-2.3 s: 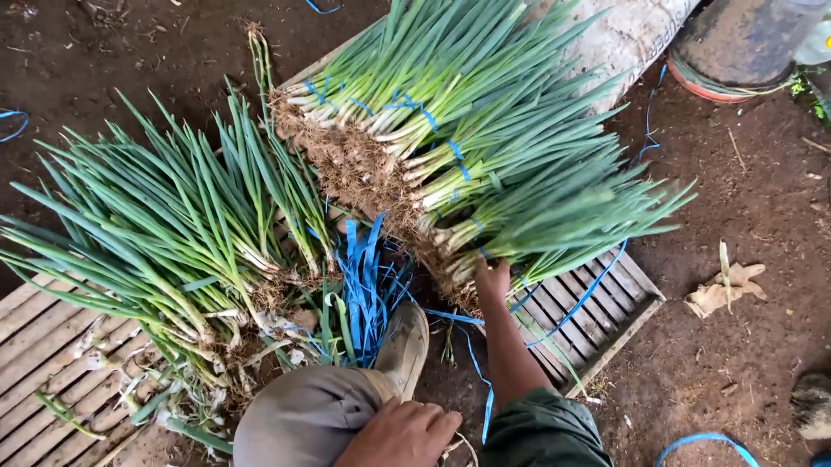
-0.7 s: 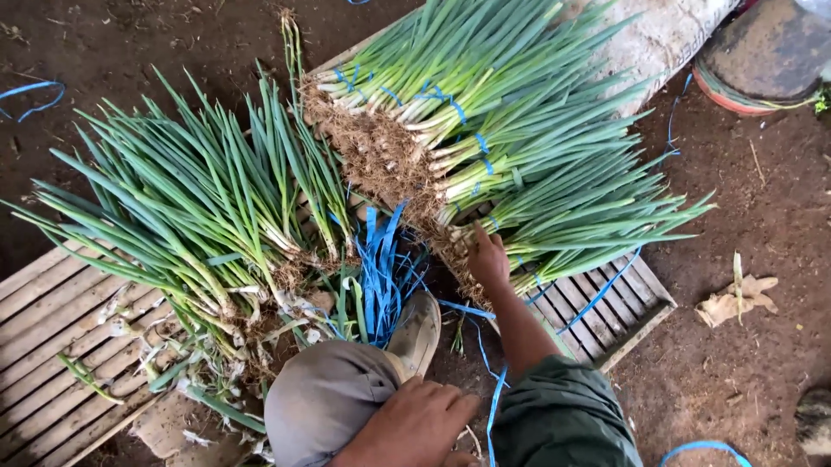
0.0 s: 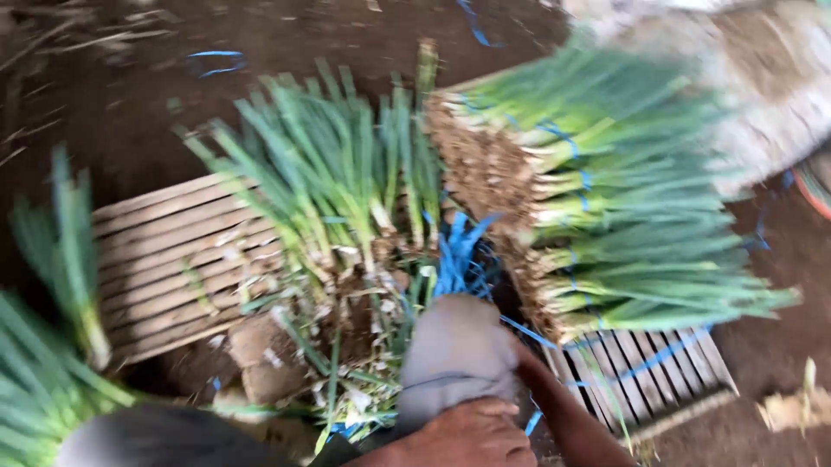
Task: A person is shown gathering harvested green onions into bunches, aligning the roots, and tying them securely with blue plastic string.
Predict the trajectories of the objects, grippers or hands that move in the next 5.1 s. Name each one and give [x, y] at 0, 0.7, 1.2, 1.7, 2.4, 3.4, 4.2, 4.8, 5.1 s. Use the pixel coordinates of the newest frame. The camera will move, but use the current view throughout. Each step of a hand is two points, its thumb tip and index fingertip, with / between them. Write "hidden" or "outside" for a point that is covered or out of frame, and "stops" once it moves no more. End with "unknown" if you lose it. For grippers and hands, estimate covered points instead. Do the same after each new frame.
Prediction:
untied bunch of green onions: [364, 175] [364, 175] [364, 175] [366, 175] [346, 166] [202, 188] [189, 195] [199, 191] [231, 184]
right hand: [495, 327]/[493, 326] [405, 261]/[407, 246] [376, 252]/[385, 248] [379, 222]/[399, 208] [378, 214]/[385, 213] [307, 303]/[291, 256] [283, 318]/[293, 273] [282, 304]/[302, 265] [296, 315]/[308, 267]

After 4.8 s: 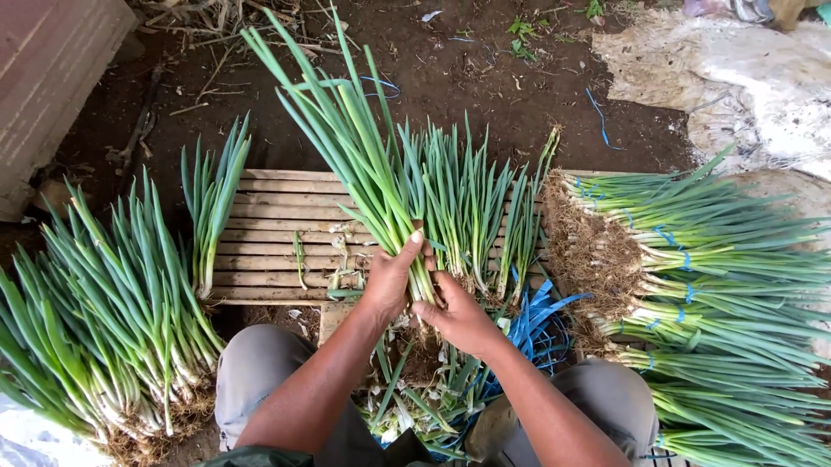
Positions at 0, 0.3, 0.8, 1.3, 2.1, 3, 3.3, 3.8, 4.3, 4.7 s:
untied bunch of green onions: [370, 188] [392, 191] [418, 221] [326, 197] [326, 202] [348, 199] [355, 199] [365, 203] [336, 191] [287, 194]
left hand: [418, 235]/[421, 241] [427, 249]/[418, 244] [407, 229]/[423, 247] [383, 215]/[390, 212] [393, 227]/[400, 228] [386, 234]/[381, 227] [380, 231]/[352, 221] [351, 241]/[379, 233] [394, 223]/[397, 242] [349, 202]/[351, 217]
right hand: [417, 304]/[432, 278] [417, 319]/[433, 281] [432, 299]/[414, 289] [467, 266]/[422, 258] [414, 283]/[432, 269] [424, 278]/[434, 268] [405, 290]/[426, 267] [412, 285]/[423, 267] [404, 298]/[414, 277] [431, 283]/[427, 251]

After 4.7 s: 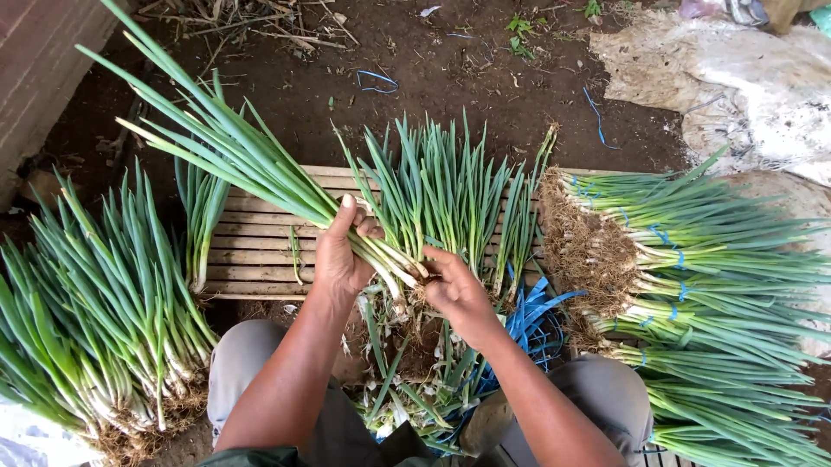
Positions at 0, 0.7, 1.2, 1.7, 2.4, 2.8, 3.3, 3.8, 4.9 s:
untied bunch of green onions: [286, 188] [299, 176] [307, 183] [304, 184] [307, 197] [299, 191] [323, 175] [310, 205] [290, 194]
left hand: [349, 197]/[351, 213] [370, 209]/[366, 192] [375, 213]/[367, 181] [367, 211]/[365, 181] [385, 223]/[390, 236] [372, 217]/[378, 235] [402, 233]/[401, 244] [369, 213]/[377, 231] [366, 219]/[359, 221]
right hand: [431, 281]/[427, 248] [417, 293]/[422, 262] [412, 296]/[424, 252] [425, 289]/[422, 263] [495, 270]/[443, 264] [429, 260]/[422, 275] [398, 299]/[404, 288] [425, 284]/[412, 260] [418, 284]/[412, 263]

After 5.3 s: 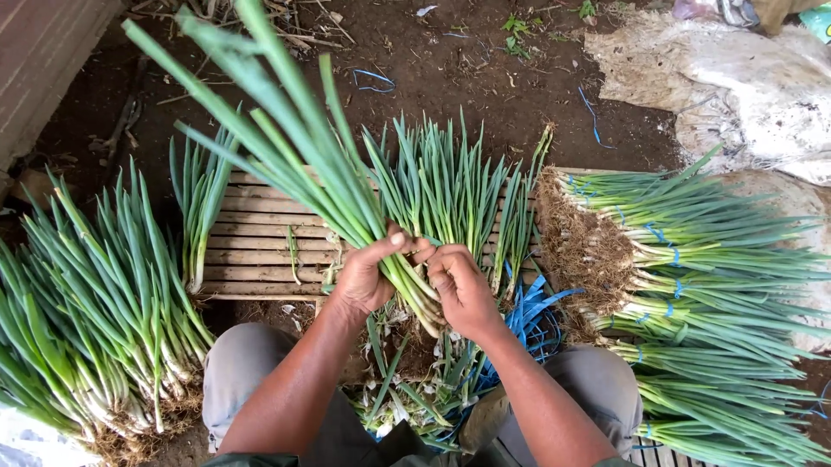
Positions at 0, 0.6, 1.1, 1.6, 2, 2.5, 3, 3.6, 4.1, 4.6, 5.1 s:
untied bunch of green onions: [335, 188] [283, 194] [278, 190] [301, 173] [291, 173] [302, 167] [277, 188] [229, 185] [243, 185] [189, 196] [289, 194]
small clump of green onions: [506, 227] [506, 227] [506, 227] [523, 190] [532, 147] [468, 95] hidden hidden hidden hidden hidden
left hand: [402, 238]/[394, 239] [371, 229]/[362, 231] [326, 207]/[321, 222] [345, 196]/[341, 213] [350, 201]/[345, 216] [370, 203]/[381, 198] [355, 221]/[364, 214] [316, 205]/[314, 187] [334, 209]/[333, 200] [271, 190]/[264, 181] [369, 216]/[373, 218]
right hand: [437, 273]/[435, 275] [507, 233]/[492, 249] [493, 292]/[503, 288] [489, 285]/[503, 282] [488, 245]/[485, 233] [474, 246]/[465, 233] [406, 294]/[404, 250] [438, 271]/[441, 251] [430, 279]/[439, 272] [451, 292]/[452, 296] [517, 245]/[458, 223]

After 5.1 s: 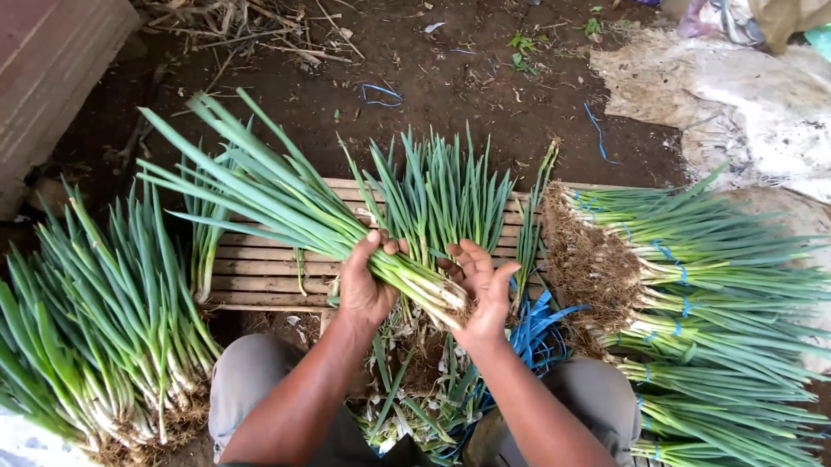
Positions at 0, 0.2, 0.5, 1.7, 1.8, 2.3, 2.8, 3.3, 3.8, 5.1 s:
untied bunch of green onions: [299, 214] [285, 212] [326, 209] [353, 201] [334, 191] [328, 202] [338, 198] [339, 186] [354, 203] [359, 192]
thin sprig of green onions: [527, 246] [527, 246] [527, 246] [527, 246] [527, 246] [527, 246] [531, 238] [557, 190] [460, 214] hidden
left hand: [377, 236]/[380, 238] [368, 230]/[369, 233] [397, 246]/[376, 258] [406, 257]/[405, 253] [393, 252]/[391, 251] [374, 243]/[369, 248] [378, 242]/[374, 249] [388, 235]/[383, 240] [380, 249]/[395, 248] [419, 254]/[405, 249]
right hand: [524, 268]/[465, 244] [503, 261]/[453, 240] [399, 338]/[409, 285] [414, 319]/[397, 330] [421, 312]/[410, 321] [503, 309]/[512, 306] [512, 303]/[518, 302] [522, 254]/[522, 241] [440, 324]/[428, 305] [416, 318]/[419, 289]

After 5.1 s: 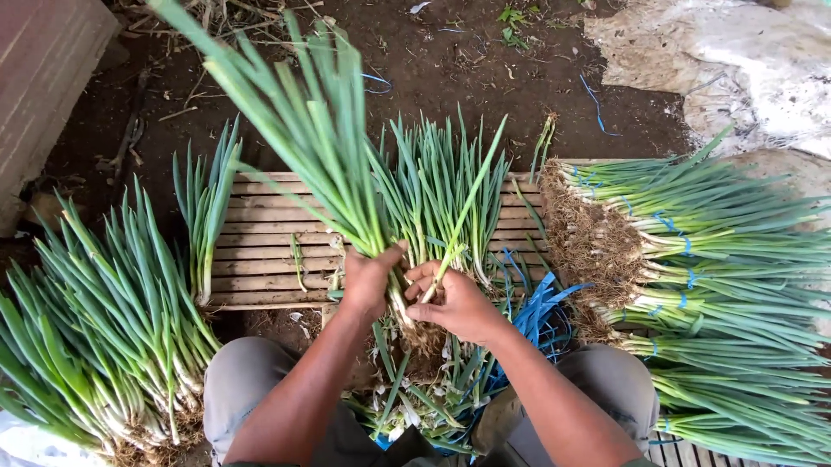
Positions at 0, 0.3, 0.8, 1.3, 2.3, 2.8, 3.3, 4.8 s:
untied bunch of green onions: [340, 188] [330, 189] [342, 180] [328, 186] [347, 185] [330, 195] [311, 197] [298, 204]
left hand: [408, 247]/[394, 242] [390, 237]/[374, 238] [412, 253]/[368, 244] [401, 241]/[388, 241] [380, 232]/[395, 237] [363, 241]/[374, 247] [390, 237]/[343, 262] [385, 237]/[377, 234]
right hand: [406, 313]/[409, 283] [416, 302]/[407, 274] [425, 307]/[415, 276] [404, 304]/[403, 266] [410, 293]/[409, 272] [403, 297]/[400, 272] [383, 311]/[402, 264] [510, 267]/[447, 244]

